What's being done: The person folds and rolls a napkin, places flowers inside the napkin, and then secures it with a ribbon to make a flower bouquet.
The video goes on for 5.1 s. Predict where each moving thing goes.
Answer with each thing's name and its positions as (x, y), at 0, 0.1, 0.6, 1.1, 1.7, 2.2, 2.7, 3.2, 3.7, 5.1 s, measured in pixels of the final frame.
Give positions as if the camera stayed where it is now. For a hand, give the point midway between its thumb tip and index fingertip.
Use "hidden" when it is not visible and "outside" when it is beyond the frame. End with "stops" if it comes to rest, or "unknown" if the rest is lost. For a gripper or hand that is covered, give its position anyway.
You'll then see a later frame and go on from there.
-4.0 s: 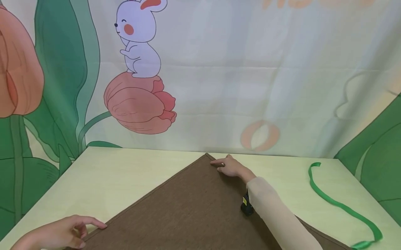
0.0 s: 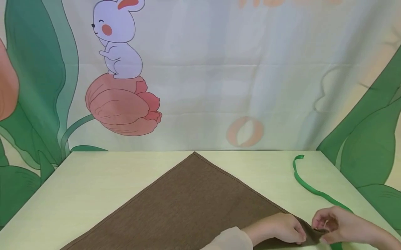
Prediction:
left hand: (296, 231) (297, 228) (292, 227) (290, 231) (288, 230) (288, 231) (289, 231) (283, 227) (271, 229) (266, 228)
right hand: (307, 224) (302, 222) (291, 222) (293, 222) (292, 223) (290, 221) (291, 215) (285, 215) (279, 223) (273, 225)

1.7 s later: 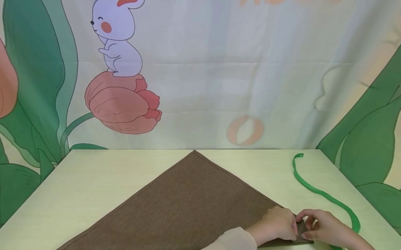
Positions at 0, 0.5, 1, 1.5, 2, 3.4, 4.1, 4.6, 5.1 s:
left hand: (287, 228) (287, 229) (288, 229) (282, 225) (270, 227) (266, 226) (265, 224) (263, 217) (256, 218)
right hand: (291, 221) (289, 219) (290, 213) (284, 213) (278, 221) (273, 223) (272, 219) (264, 214) (255, 209)

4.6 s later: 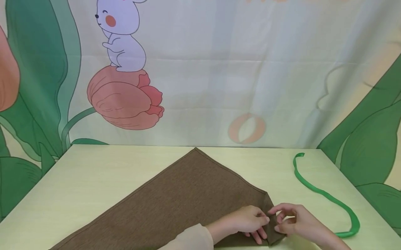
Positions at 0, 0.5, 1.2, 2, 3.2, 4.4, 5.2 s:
left hand: (264, 215) (257, 216) (248, 214) (250, 224) (247, 222) (245, 222) (243, 212)
right hand: (265, 212) (256, 207) (258, 224) (255, 224) (254, 219) (250, 198) (241, 203)

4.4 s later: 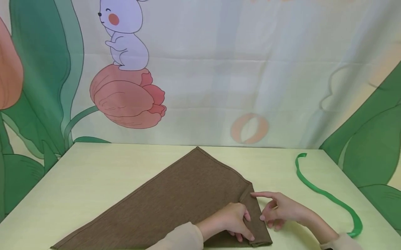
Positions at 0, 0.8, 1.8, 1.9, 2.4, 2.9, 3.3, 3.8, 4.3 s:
left hand: (247, 222) (245, 212) (227, 217) (227, 217) (228, 220) stops
right hand: (252, 198) (243, 203) (236, 220) (235, 219) (230, 199) (228, 171) (228, 181) (235, 207) (234, 210)

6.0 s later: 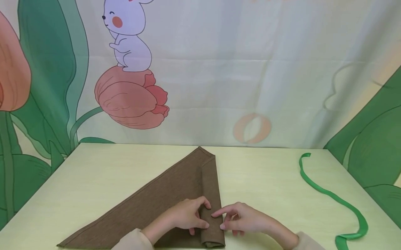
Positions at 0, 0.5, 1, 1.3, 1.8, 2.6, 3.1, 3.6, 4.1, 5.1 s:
brown cloth napkin: (179, 197) (179, 196) (180, 196) (179, 196) (179, 197) (191, 197) stops
left hand: (209, 211) (207, 211) (207, 212) (207, 212) (207, 212) (224, 211) (225, 218) (226, 219) (224, 225) (224, 225)
right hand: (216, 214) (213, 198) (208, 175) (210, 163) (211, 177) (227, 201) (230, 222) (224, 222) (225, 222) (229, 216)

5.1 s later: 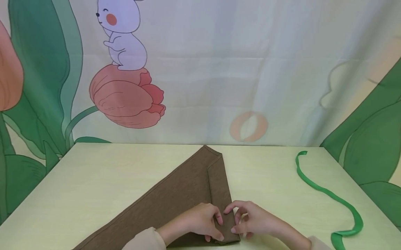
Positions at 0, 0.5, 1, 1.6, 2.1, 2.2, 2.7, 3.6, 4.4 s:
brown cloth napkin: (188, 199) (182, 198) (177, 198) (176, 198) (176, 199) (176, 198) (177, 198) (177, 198) (201, 194)
left hand: (220, 224) (212, 214) (199, 214) (197, 220) (197, 223) (197, 223) (195, 223) (196, 223) (225, 219)
right hand: (226, 214) (213, 208) (208, 214) (206, 225) (203, 220) (204, 213) (198, 177) (200, 171) (229, 197)

